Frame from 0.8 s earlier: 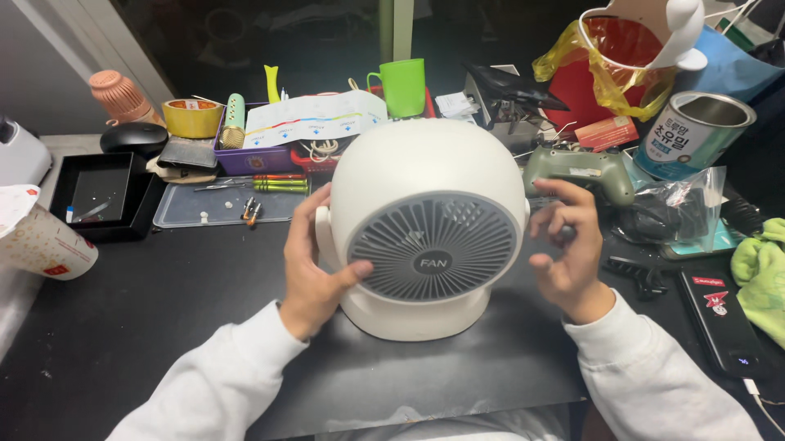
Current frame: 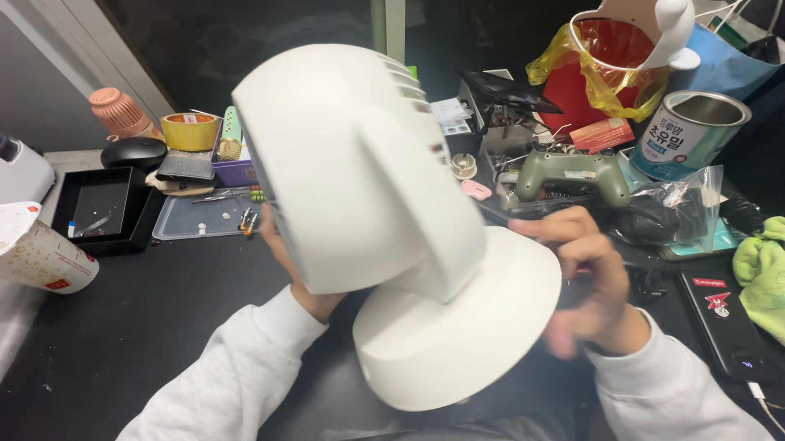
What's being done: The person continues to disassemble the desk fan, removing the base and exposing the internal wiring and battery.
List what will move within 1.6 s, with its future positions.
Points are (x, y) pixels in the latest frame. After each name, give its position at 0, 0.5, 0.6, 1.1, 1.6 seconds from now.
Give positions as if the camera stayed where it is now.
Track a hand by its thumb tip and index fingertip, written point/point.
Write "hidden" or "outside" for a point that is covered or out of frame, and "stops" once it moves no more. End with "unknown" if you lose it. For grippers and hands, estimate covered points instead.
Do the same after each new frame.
white desk fan: (395, 227) (418, 251) (424, 249) (459, 269) (457, 315)
left hand: (274, 200)/(314, 167) (324, 204)/(325, 173) (332, 204)/(327, 173) (311, 217)/(319, 219) (435, 349)/(443, 238)
right hand: (557, 355)/(564, 273) (569, 270)/(551, 190) (562, 244)/(527, 167) (546, 228)/(506, 180) (491, 282)/(449, 239)

